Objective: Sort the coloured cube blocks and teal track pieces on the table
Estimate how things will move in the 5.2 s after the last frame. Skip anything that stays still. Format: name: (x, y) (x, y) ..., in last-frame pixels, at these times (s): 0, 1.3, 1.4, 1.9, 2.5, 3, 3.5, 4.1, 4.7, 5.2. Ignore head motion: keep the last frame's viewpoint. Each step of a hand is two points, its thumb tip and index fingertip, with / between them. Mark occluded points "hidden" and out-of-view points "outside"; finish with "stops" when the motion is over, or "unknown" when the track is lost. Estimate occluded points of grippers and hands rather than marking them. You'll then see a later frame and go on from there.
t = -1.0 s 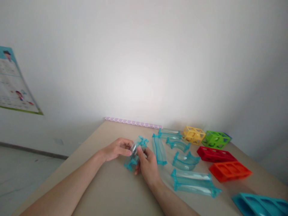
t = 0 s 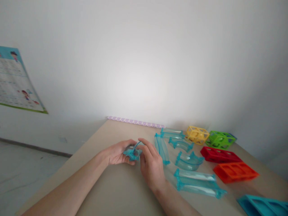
teal curved track piece: (135, 152) (141, 143) stops
teal curved track piece: (131, 153) (141, 144) stops
purple and white snake puzzle: (135, 122) (135, 122) (135, 122) (131, 123) (125, 132) (117, 148) (130, 137) (135, 129) (133, 121) (98, 144)
left hand: (137, 142)/(139, 147) (132, 139)/(135, 138) (131, 133)/(133, 130) (137, 127)/(134, 122) (119, 125)/(121, 125) (115, 125)/(116, 124) (120, 122)/(131, 126) (129, 130)/(135, 147) (122, 134)/(136, 150) (131, 131)/(137, 141)
right hand: (145, 152)/(136, 149) (139, 159)/(136, 144) (137, 162)/(131, 149) (123, 187)/(116, 181) (131, 160)/(119, 165) (133, 159)/(115, 173) (132, 159)/(126, 161) (131, 161)/(126, 171) (136, 155)/(132, 165) (149, 150)/(139, 159)

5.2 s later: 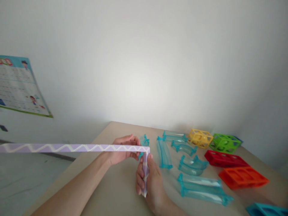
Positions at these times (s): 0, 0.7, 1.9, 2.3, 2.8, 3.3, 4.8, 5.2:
purple and white snake puzzle: (101, 148) (133, 139) (129, 137) (127, 135) (121, 142) (121, 138) (131, 143) (133, 148)
left hand: (133, 134)/(138, 145) (134, 135)/(137, 141) (127, 129)/(134, 135) (125, 127)/(132, 131) (118, 128)/(124, 143) (121, 140)/(126, 153) (127, 132)/(145, 137) (134, 138)/(140, 139)
right hand: (151, 153)/(141, 163) (138, 166)/(133, 168) (141, 158)/(132, 166) (136, 161)/(133, 168) (129, 166)/(128, 175) (134, 167)/(131, 194) (131, 166)/(127, 176) (132, 165)/(127, 171)

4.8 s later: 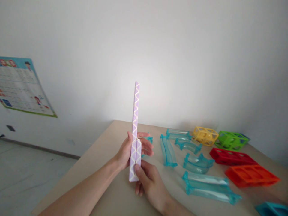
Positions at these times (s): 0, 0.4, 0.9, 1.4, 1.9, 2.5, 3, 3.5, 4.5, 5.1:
purple and white snake puzzle: (135, 141) (138, 146) (139, 150) (139, 148) (140, 154) (134, 147) (124, 157) (124, 157) (137, 152) (134, 142)
left hand: (131, 130)/(149, 135) (138, 136)/(144, 137) (140, 139)/(143, 142) (138, 142)/(143, 145) (140, 147)/(143, 149) (124, 127)/(140, 140) (127, 147)/(120, 157) (126, 156)/(148, 151) (138, 153)/(130, 159) (133, 128)/(138, 137)
right hand: (135, 164)/(132, 174) (137, 163)/(131, 169) (145, 156)/(134, 178) (143, 156)/(134, 172) (145, 152)/(135, 168) (145, 153)/(139, 163) (138, 160)/(132, 171) (139, 160)/(135, 168) (154, 149)/(143, 159) (136, 166)/(129, 172)

